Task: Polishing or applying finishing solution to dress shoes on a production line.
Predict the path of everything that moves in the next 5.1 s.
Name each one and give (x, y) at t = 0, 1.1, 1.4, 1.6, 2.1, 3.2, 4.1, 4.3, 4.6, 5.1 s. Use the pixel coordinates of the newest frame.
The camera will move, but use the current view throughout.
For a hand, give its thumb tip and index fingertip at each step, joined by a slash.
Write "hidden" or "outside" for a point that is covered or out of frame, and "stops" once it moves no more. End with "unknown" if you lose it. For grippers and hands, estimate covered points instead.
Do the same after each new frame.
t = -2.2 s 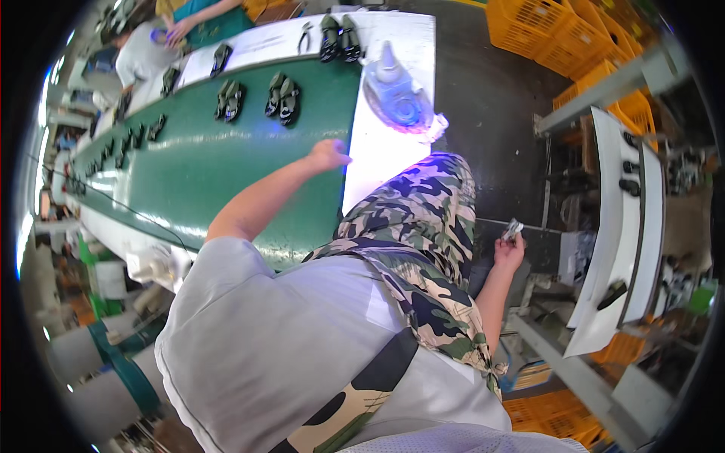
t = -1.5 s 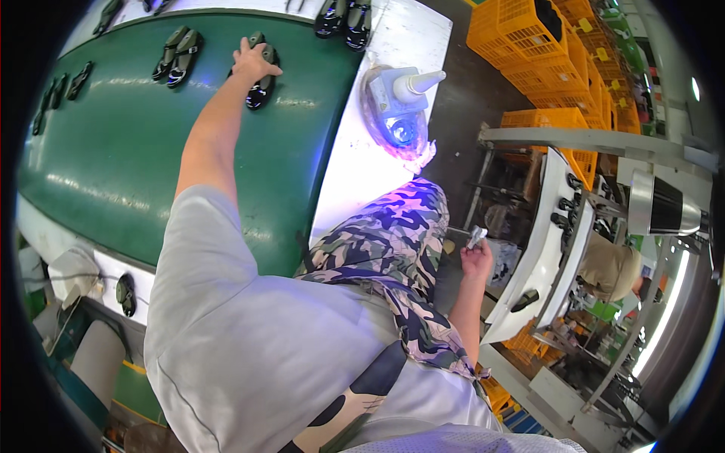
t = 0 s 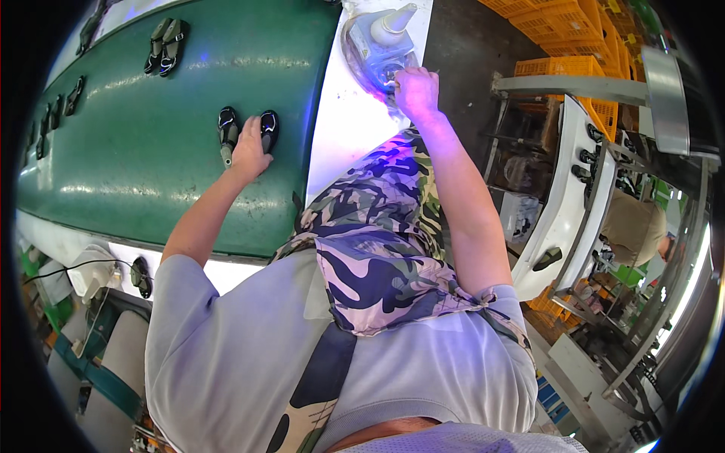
small applicator brush with UV light: (397, 79) (443, 92) (453, 106) (456, 108) (450, 129) (455, 116) (422, 147) (430, 158) (438, 167) (459, 158)
black patent dress shoe: (266, 133) (392, 119) (421, 149) (432, 159) (434, 155) (405, 164) (399, 150) (405, 152) (406, 146) (440, 145)
left hand: (271, 150)/(258, 115) (382, 123)/(381, 83) (396, 121)/(407, 97) (402, 125)/(416, 102) (405, 115)/(425, 100) (374, 168)/(406, 125) (386, 122)/(392, 120) (389, 123)/(395, 121) (385, 111)/(396, 113) (405, 106)/(423, 106)
right hand: (398, 83)/(400, 81) (442, 91)/(449, 93) (452, 106)/(461, 107) (454, 107)/(463, 108) (453, 129)/(458, 125) (454, 116)/(463, 118) (422, 152)/(431, 149) (431, 163)/(440, 160) (438, 173)/(450, 175) (462, 157)/(466, 158)

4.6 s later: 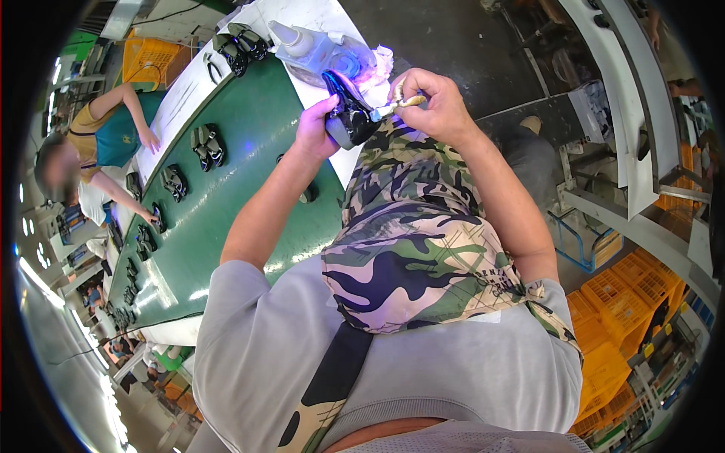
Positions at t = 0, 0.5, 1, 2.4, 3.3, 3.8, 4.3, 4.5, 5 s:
small applicator brush with UV light: (397, 105) (410, 82) (494, 74) (511, 96) (467, 68) (386, 63) (386, 74) (390, 72) (394, 56)
black patent dress shoe: (349, 111) (359, 89) (448, 19) hidden (614, 8) stops
black patent dress shoe: (306, 190) (306, 190) (306, 190) (306, 190) (280, 133) (325, 118) (347, 121) (354, 114) (364, 105)
left hand: (333, 97)/(353, 91) (332, 83)/(358, 69) (417, 31)/(409, 2) (449, 27)/(436, 6) (287, 138)/(292, 124) (348, 108)/(328, 81) (359, 106)/(350, 80) (363, 105)/(355, 76) (367, 135)/(366, 98)
right hand: (402, 110)/(415, 104) (410, 79)/(419, 77) (497, 77)/(500, 79) (515, 98)/(517, 98) (469, 64)/(476, 65) (383, 61)/(393, 55) (385, 71)/(395, 65) (388, 73)/(398, 66) (394, 57)/(403, 51)

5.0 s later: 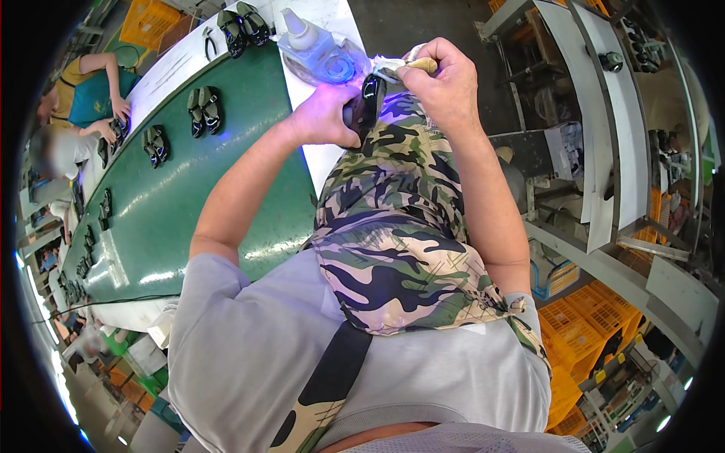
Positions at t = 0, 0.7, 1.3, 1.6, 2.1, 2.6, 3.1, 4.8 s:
small applicator brush with UV light: (404, 68) (397, 80) (390, 102) (400, 110) (416, 117) (434, 113) (475, 105) (493, 121)
black patent dress shoe: (365, 108) (356, 123) (356, 108) (361, 109) (375, 118) (387, 115) (445, 88) (655, 93)
left hand: (358, 138)/(364, 102) (362, 126)/(379, 100) (357, 88)/(368, 88) (359, 87)/(369, 93) (361, 91)/(377, 100) (364, 93)/(395, 103) (408, 55)/(442, 75) (254, 127)/(234, 125)
right hand: (404, 69)/(414, 66) (396, 80)/(406, 79) (392, 106)/(402, 102) (402, 113)/(413, 109) (422, 122)/(433, 119) (440, 120)/(452, 119) (477, 110)/(483, 111) (501, 117)/(499, 120)

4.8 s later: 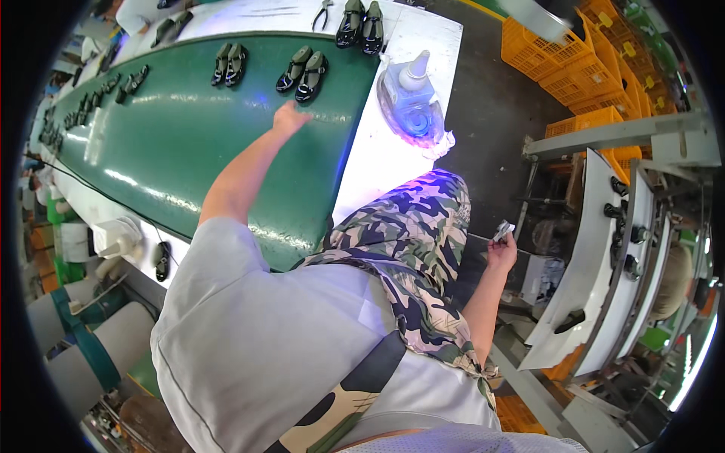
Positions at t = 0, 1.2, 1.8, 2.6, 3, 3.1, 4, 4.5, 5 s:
small applicator brush with UV light: (503, 232) (497, 187) (490, 185) (480, 164) (468, 142) (469, 143) (476, 156) (469, 153) (451, 170)
black patent dress shoe: (312, 77) (279, 128) (309, 136) (387, 131) (435, 174) (439, 175) (443, 168) (434, 181) (435, 178)
black patent dress shoe: (293, 69) (263, 132) (276, 125) stops
left hand: (314, 118)/(297, 103) (251, 165)/(263, 161) (297, 153)/(303, 134) (384, 139)/(388, 113) (415, 147)/(429, 133) (419, 148)/(433, 135) (409, 174)/(429, 145) (410, 186)/(430, 166) (421, 165)/(427, 162)
right hand: (511, 233)/(507, 233) (505, 184)/(505, 188) (499, 183)/(499, 187) (481, 164)/(486, 166) (466, 141)/(474, 142) (467, 143)/(473, 143) (473, 156)/(482, 158) (468, 154)/(477, 158) (450, 174)/(458, 175)

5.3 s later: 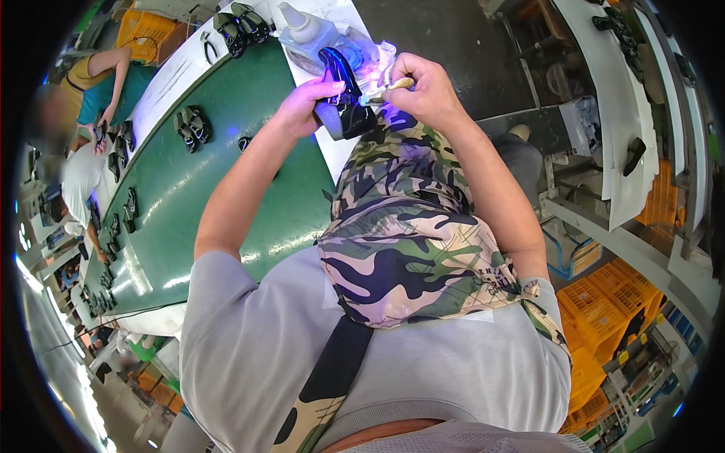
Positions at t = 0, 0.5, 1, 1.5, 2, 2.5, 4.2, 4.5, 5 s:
small applicator brush with UV light: (387, 89) (404, 92) (428, 80) (491, 95) (500, 115) (502, 114) (370, 44) (370, 53) (384, 54)
black patent dress shoe: (343, 97) (340, 94) (359, 78) outside hidden hidden hidden hidden hidden
black patent dress shoe: (246, 145) (246, 145) (246, 145) (246, 145) (246, 145) (246, 145) (328, 105) (333, 100) (352, 88)
left hand: (340, 83)/(351, 81) (320, 75)/(345, 71) (341, 64)/(358, 47) outside unknown
right hand: (388, 95)/(400, 88) (406, 95)/(418, 92) (428, 75)/(437, 75) (494, 98)/(496, 100) (501, 109)/(504, 114) (511, 118)/(509, 117) (365, 44)/(378, 38) (367, 52)/(377, 47) (379, 57)/(393, 52)

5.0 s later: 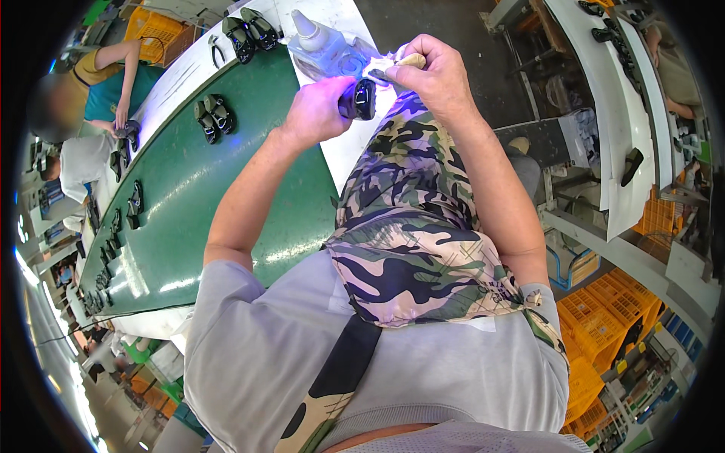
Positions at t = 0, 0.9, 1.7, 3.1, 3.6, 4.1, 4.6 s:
small applicator brush with UV light: (394, 68) (395, 77) (397, 110) (496, 99) (493, 128) (497, 132) (500, 139)
black patent dress shoe: (359, 100) (360, 123) (359, 113) (442, 32) hidden hidden hidden
left hand: (349, 111)/(353, 84) (358, 147)/(370, 122) (357, 106)/(369, 100) (453, 60)/(440, 10) unknown
right hand: (390, 71)/(403, 66) (395, 80)/(406, 77) (399, 116)/(412, 110) (495, 103)/(500, 106) (496, 128)/(498, 132) (500, 132)/(502, 135) (507, 138)/(505, 137)

